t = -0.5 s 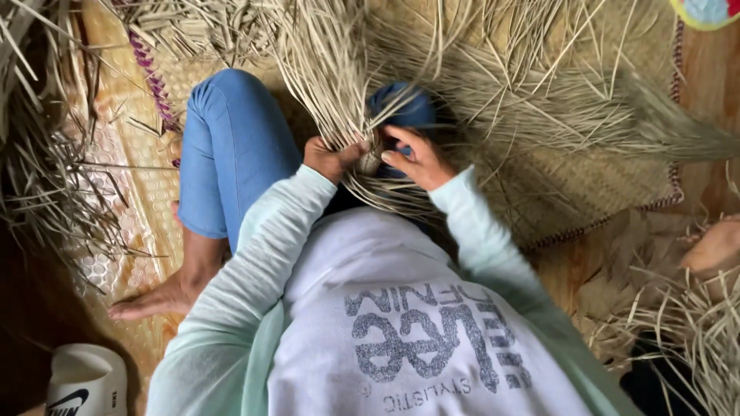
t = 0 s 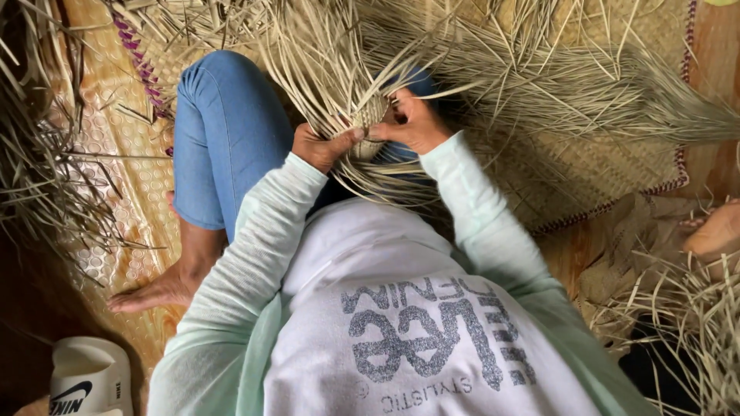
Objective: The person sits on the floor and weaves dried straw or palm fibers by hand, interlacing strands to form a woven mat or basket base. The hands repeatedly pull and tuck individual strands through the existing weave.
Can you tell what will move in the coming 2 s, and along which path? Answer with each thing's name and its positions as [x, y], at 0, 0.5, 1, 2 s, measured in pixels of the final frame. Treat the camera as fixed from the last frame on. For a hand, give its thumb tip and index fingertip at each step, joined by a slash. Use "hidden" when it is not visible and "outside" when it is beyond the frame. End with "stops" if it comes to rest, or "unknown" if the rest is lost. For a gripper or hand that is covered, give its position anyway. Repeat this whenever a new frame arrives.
small woven straw piece with long loose strands: [365, 120] [369, 124] [464, 78] [346, 172]
left hand: [365, 129]/[353, 120] [349, 115]/[347, 121] [351, 73]/[356, 92] [258, 18]/[208, 4]
right hand: [366, 131]/[376, 103] [392, 144]/[421, 101] [459, 111]/[462, 113] [361, 210]/[377, 219]

